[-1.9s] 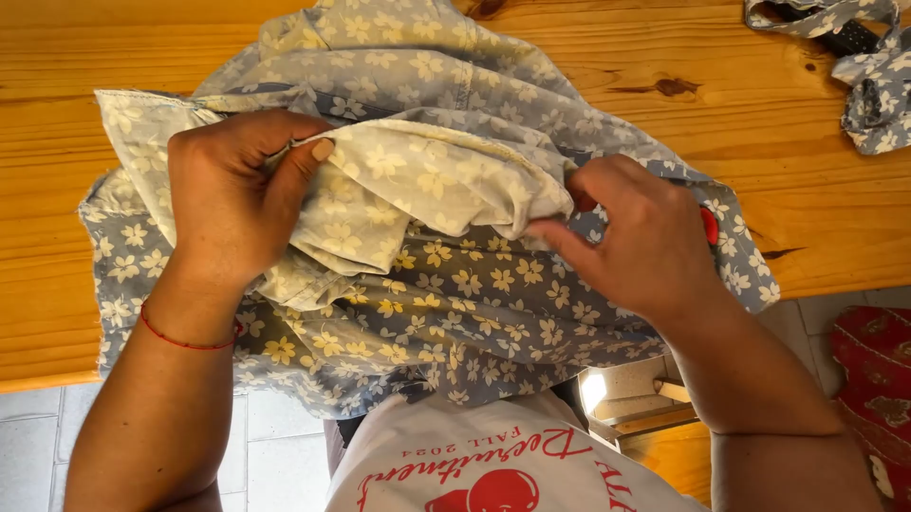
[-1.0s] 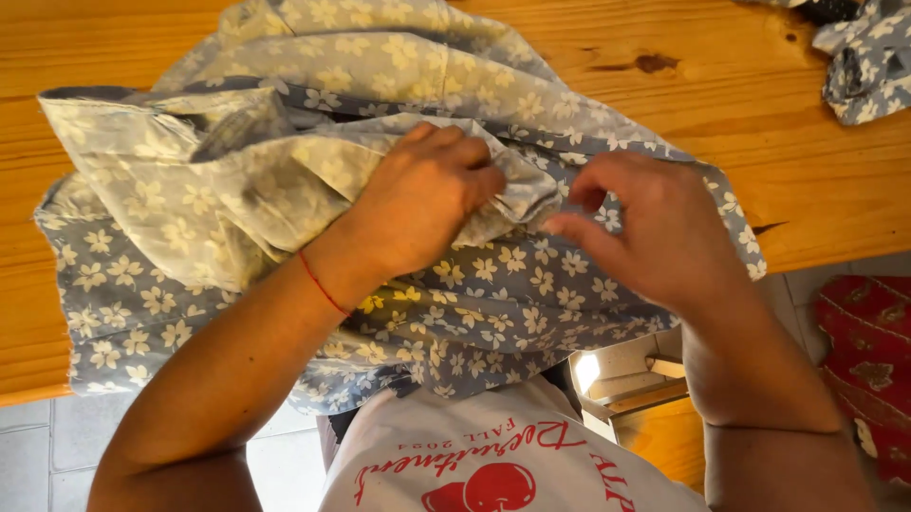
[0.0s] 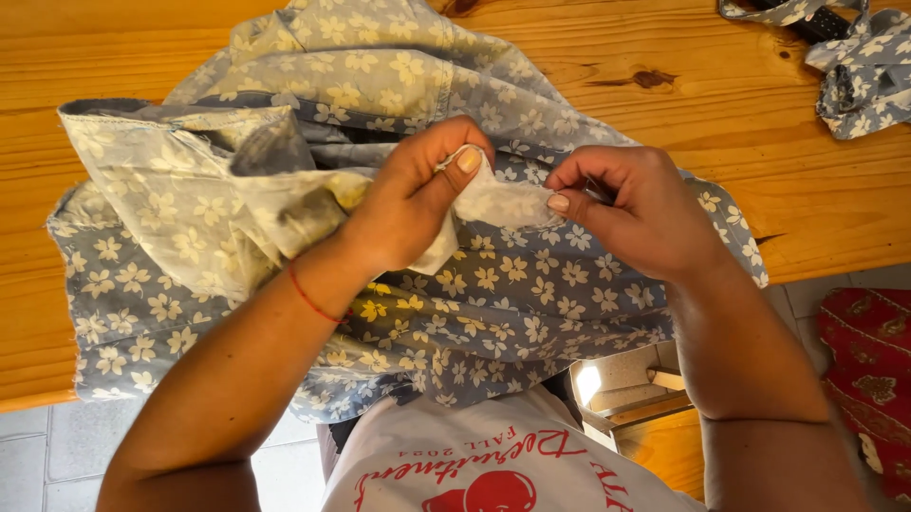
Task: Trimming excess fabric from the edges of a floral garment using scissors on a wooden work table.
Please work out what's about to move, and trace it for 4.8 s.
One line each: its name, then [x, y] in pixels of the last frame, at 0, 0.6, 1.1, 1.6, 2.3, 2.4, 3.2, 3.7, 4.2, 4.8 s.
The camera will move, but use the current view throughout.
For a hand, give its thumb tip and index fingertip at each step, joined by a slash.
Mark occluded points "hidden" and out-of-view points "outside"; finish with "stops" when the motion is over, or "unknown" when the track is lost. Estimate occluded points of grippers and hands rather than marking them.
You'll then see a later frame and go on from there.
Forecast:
blue-gray floral garment: [441, 242] [444, 253] [430, 253] [384, 225] [381, 236] [383, 236] [382, 241] [382, 239] [383, 244] [404, 236]
scissors with black and red handles: [679, 216] [679, 216] [585, 145] [559, 187] [561, 228] [562, 239] [548, 219] [545, 219] [583, 200] [555, 160]
left hand: [482, 154]/[483, 180] [500, 178]/[502, 184] [482, 173]/[479, 162] [454, 141]/[438, 105] [451, 147]/[434, 113] [449, 146]/[431, 113] [449, 139]/[432, 108] [450, 145]/[433, 114] [453, 155]/[448, 136] [471, 151]/[457, 140]
right hand: [551, 198]/[551, 201] [550, 149]/[547, 141] [561, 187]/[572, 164] [548, 218]/[535, 161] [554, 320]/[502, 274] [567, 336]/[517, 299] [591, 267]/[540, 276] [588, 268]/[535, 278] [569, 276]/[568, 235] [538, 233]/[546, 177]

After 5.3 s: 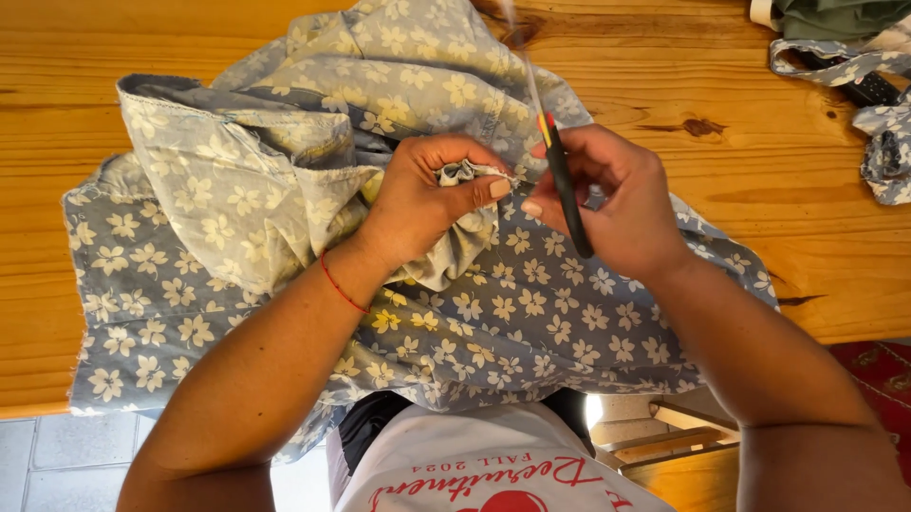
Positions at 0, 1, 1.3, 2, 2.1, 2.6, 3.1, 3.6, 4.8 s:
scissors with black and red handles: [548, 132] [571, 211] [573, 209] [573, 210] [578, 209] [580, 211] [571, 207] [584, 208] [586, 210]
left hand: [518, 187]/[512, 175] [519, 200]/[519, 189] [518, 202]/[514, 184] [520, 199]/[516, 187] [519, 198]/[509, 193] [519, 193]/[511, 192] [518, 199]/[520, 189] stops
right hand: [519, 213]/[536, 155] [590, 262]/[595, 218] [591, 268]/[599, 215] [589, 260]/[599, 214] [594, 259]/[606, 211] [593, 260]/[606, 219] [584, 259]/[597, 210] [599, 252]/[609, 210] [597, 259]/[612, 213]

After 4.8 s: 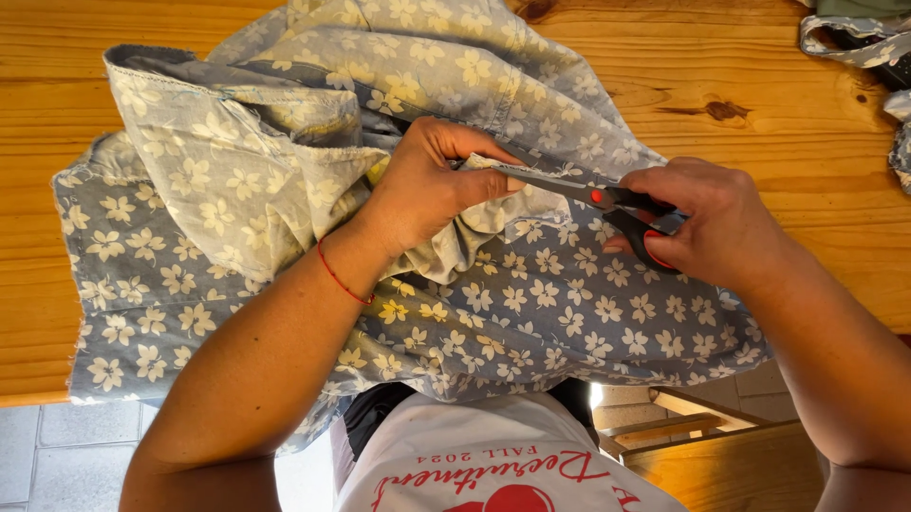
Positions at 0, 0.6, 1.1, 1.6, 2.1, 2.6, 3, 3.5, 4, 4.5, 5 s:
scissors with black and red handles: [596, 196] [594, 200] [581, 195] [616, 197] [627, 211] [616, 215] [613, 215] [603, 213] [610, 210] stops
left hand: [525, 183]/[529, 168] [523, 183]/[524, 176] [522, 185]/[525, 177] [515, 170]/[502, 152] [503, 150]/[513, 156] [541, 196]/[538, 178] [534, 193]/[521, 176] [534, 200]/[526, 188] [530, 185]/[529, 171] [533, 183]/[452, 189] [527, 185]/[527, 169]
right hand: [607, 247]/[624, 199] [609, 252]/[620, 204] [596, 246]/[609, 198] [625, 250]/[640, 205] [639, 261]/[652, 214] [630, 267]/[640, 216] [631, 258]/[638, 217] [616, 268]/[625, 214] [623, 261]/[633, 211] stops

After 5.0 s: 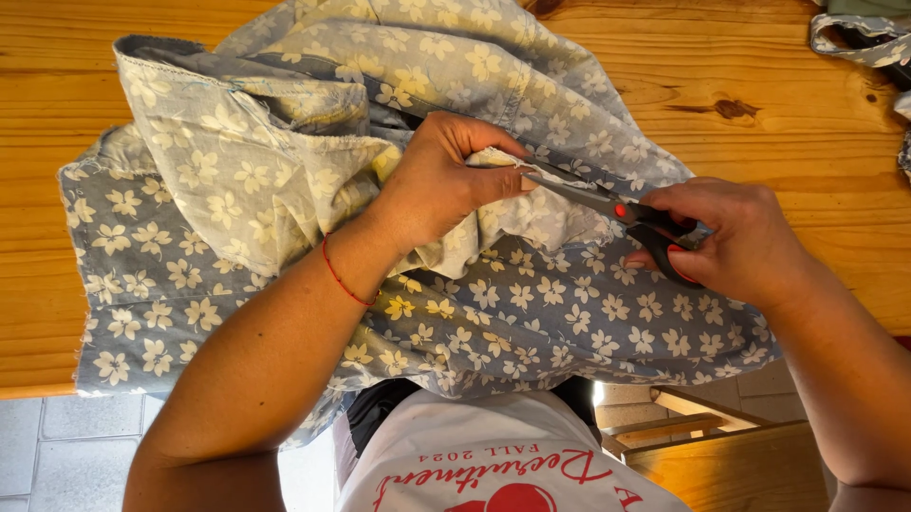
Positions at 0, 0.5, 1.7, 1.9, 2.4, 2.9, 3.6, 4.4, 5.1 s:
blue-gray floral garment: [434, 253] [431, 254] [428, 252] [427, 244] [446, 242] [450, 255] [450, 265] stops
scissors with black and red handles: [621, 210] [615, 208] [624, 200] [642, 203] [668, 208] [662, 214] [633, 217] [618, 211] [625, 213]
left hand: [536, 181]/[537, 165] [538, 188]/[532, 179] [533, 168]/[527, 160] [521, 164]/[521, 164] [490, 163]/[499, 168] [552, 187]/[539, 155] [557, 190]/[552, 176] [549, 192]/[551, 184] [547, 181]/[549, 175]
right hand: [633, 261]/[642, 212] [629, 259]/[640, 207] [633, 256]/[646, 209] [652, 258]/[671, 205] [671, 268]/[688, 212] [666, 270]/[683, 216] [645, 271]/[654, 221] [628, 266]/[641, 214] [634, 263]/[645, 221]

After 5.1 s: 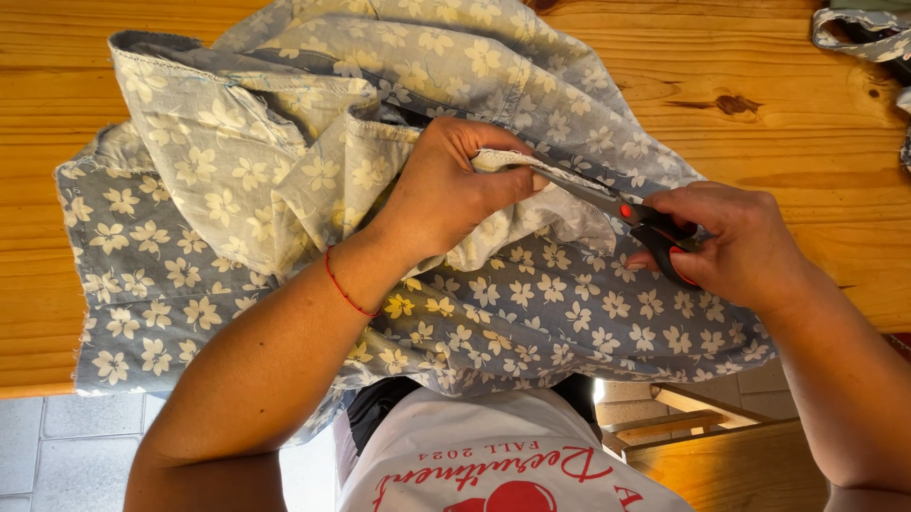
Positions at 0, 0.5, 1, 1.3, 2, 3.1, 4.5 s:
left hand: [546, 179]/[548, 173] [547, 182]/[550, 176] [550, 189]/[557, 182] [551, 184]/[555, 178] [545, 185]/[543, 189] [546, 192]/[546, 191] [536, 164]/[532, 176]
right hand: [634, 261]/[645, 218] [627, 262]/[641, 214] [621, 265]/[635, 213] [624, 258]/[639, 210] [624, 264]/[631, 211] [647, 240]/[637, 209] [655, 263]/[662, 215]

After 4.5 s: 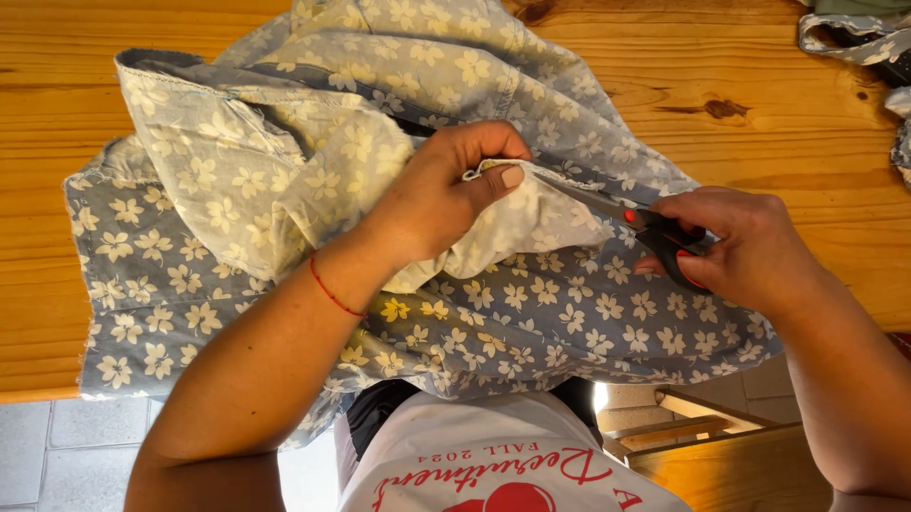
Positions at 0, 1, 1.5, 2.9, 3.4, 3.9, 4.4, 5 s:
scissors with black and red handles: [629, 215] [609, 214] stops
left hand: [524, 170]/[521, 181] [532, 196]/[532, 187] [531, 198]/[536, 188] [529, 187]/[525, 183] [526, 191]/[524, 187] [523, 194]/[530, 186] [521, 194]/[530, 184] [529, 193]/[528, 185]
right hand: [647, 266]/[652, 219] [620, 267]/[629, 221] [615, 269]/[626, 217] [622, 263]/[627, 221] [615, 268]/[618, 218] [614, 276]/[613, 220] [614, 276]/[612, 223] [618, 272]/[621, 221]

